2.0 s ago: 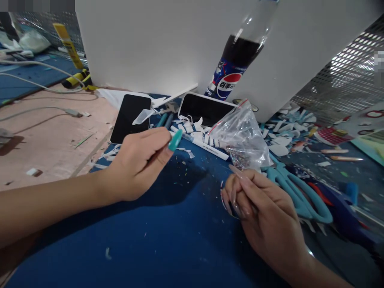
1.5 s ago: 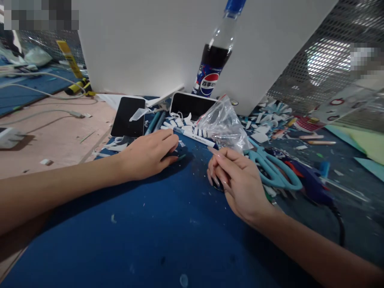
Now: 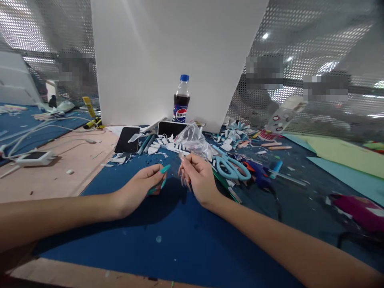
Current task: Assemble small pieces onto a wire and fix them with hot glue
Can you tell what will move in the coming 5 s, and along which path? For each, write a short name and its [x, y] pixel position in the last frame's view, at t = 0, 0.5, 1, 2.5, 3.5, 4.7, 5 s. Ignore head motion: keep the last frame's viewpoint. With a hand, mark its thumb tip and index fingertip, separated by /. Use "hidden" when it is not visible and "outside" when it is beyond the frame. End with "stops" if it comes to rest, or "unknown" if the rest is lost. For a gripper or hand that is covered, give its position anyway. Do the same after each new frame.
thin metal wire: [179, 168] [165, 169] [162, 170] [163, 170] [163, 171] [165, 167] [167, 166]
left hand: [168, 171]/[162, 182] [164, 165]/[163, 173] [164, 167]/[159, 176] [165, 167]/[163, 175] [165, 168]/[161, 177] [165, 166]/[161, 175] [158, 161]/[152, 170]
right hand: [182, 157]/[183, 171] [169, 167]/[171, 185] [167, 173]/[169, 190] [168, 175]/[170, 191] [167, 176]/[172, 189] [167, 166]/[173, 183] [169, 164]/[175, 181]

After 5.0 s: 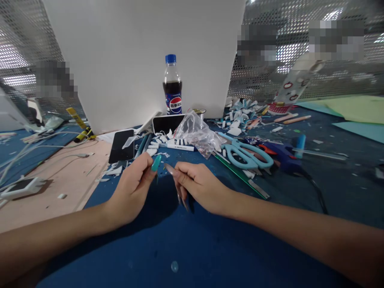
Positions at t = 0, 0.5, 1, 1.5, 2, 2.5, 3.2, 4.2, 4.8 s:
thin metal wire: [168, 170] [171, 166] [167, 174] [167, 173] [173, 164] [176, 163] [175, 163] [172, 166] [164, 172]
left hand: [157, 166]/[151, 179] [146, 167]/[146, 180] [155, 173]/[152, 185] [154, 165]/[151, 176] [135, 150]/[137, 161] [153, 163]/[149, 169] [153, 173]/[152, 179] [154, 169]/[155, 176] [160, 169]/[158, 177]
right hand: [169, 168]/[182, 188] [172, 164]/[177, 185] [168, 177]/[178, 192] [167, 173]/[179, 187] [174, 163]/[184, 177] [178, 160]/[186, 177] [175, 162]/[185, 178] [176, 166]/[183, 184] [172, 178]/[179, 194]

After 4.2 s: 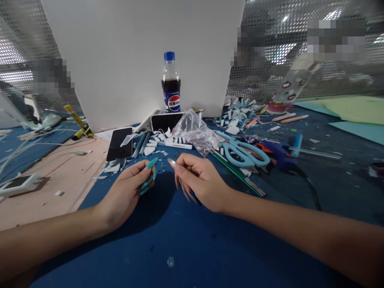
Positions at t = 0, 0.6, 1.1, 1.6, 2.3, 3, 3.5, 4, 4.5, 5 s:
thin metal wire: [169, 163] [161, 169] [161, 169] [162, 169] [162, 170] [172, 161] [161, 169] [181, 156] [183, 154] [185, 153]
left hand: [152, 166]/[153, 174] [158, 166]/[156, 175] [158, 167]/[156, 177] [159, 166]/[157, 177] [156, 166]/[152, 177] [149, 163]/[145, 174] [156, 162]/[151, 174] [160, 170]/[152, 172] [153, 166]/[159, 163] [153, 165]/[155, 165]
right hand: [173, 163]/[180, 181] [170, 175]/[177, 191] [169, 173]/[176, 189] [169, 174]/[177, 190] [168, 176]/[177, 189] [173, 159]/[174, 178] [164, 171]/[175, 187] [180, 149]/[186, 167] [183, 147]/[187, 166] [185, 147]/[190, 165]

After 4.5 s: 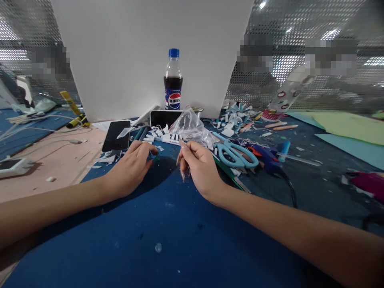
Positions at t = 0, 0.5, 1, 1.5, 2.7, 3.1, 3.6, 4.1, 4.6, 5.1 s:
thin metal wire: [179, 149] [181, 149] [184, 150] [189, 153] [165, 154] [162, 155] [158, 157] stops
left hand: [149, 159]/[155, 157] [149, 158]/[152, 158] [155, 163]/[150, 161] [154, 166]/[153, 172] [131, 138]/[132, 146] [144, 149]/[141, 159] [153, 154]/[149, 167] stops
right hand: [180, 142]/[182, 161] [182, 142]/[185, 160] [186, 141]/[187, 157] [192, 139]/[192, 153] [168, 154]/[172, 169] [165, 156]/[172, 172] [162, 159]/[170, 174] stops

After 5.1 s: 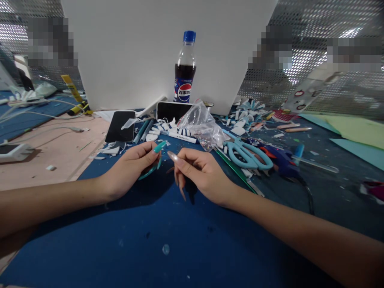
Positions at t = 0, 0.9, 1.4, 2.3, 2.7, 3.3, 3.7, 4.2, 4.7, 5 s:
thin metal wire: [168, 154] [168, 159] [174, 156] [168, 163] [186, 151] [192, 154] [192, 153] [181, 151] [173, 156] [169, 160]
left hand: [161, 149]/[157, 160] [155, 147]/[149, 161] [151, 146]/[140, 160] [154, 157]/[146, 170] [164, 164]/[158, 167] [165, 163]/[160, 170] [158, 146]/[149, 156] [150, 146]/[149, 156] [158, 153]/[155, 162] [161, 153]/[157, 164]
right hand: [174, 158]/[181, 176] [170, 160]/[176, 177] [175, 151]/[176, 173] [169, 163]/[176, 180] [185, 142]/[185, 161] [190, 139]/[192, 159] [190, 141]/[192, 161] [184, 150]/[187, 170] [179, 161]/[182, 181] [177, 168]/[180, 187]

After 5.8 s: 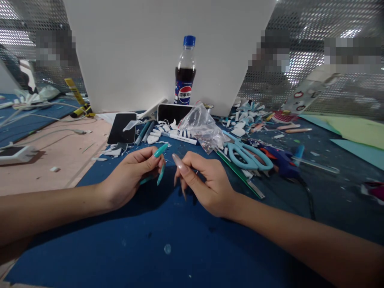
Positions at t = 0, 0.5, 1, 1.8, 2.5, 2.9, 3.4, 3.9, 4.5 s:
thin metal wire: [172, 162] [171, 162] [171, 161] [173, 161] [171, 163] [165, 163] [163, 167] [178, 153] [187, 149]
left hand: [163, 155]/[159, 167] [164, 155]/[160, 166] [165, 155]/[160, 167] [169, 158]/[161, 169] [157, 152]/[153, 168] [161, 156]/[155, 170] [164, 157]/[158, 171] [159, 153]/[160, 161] [152, 162]/[162, 154]
right hand: [179, 165]/[183, 185] [179, 165]/[182, 185] [179, 165]/[182, 185] [178, 167]/[187, 186] [172, 164]/[181, 182] [172, 169]/[169, 174] [165, 175]/[170, 189] [179, 151]/[185, 172] [187, 144]/[192, 168]

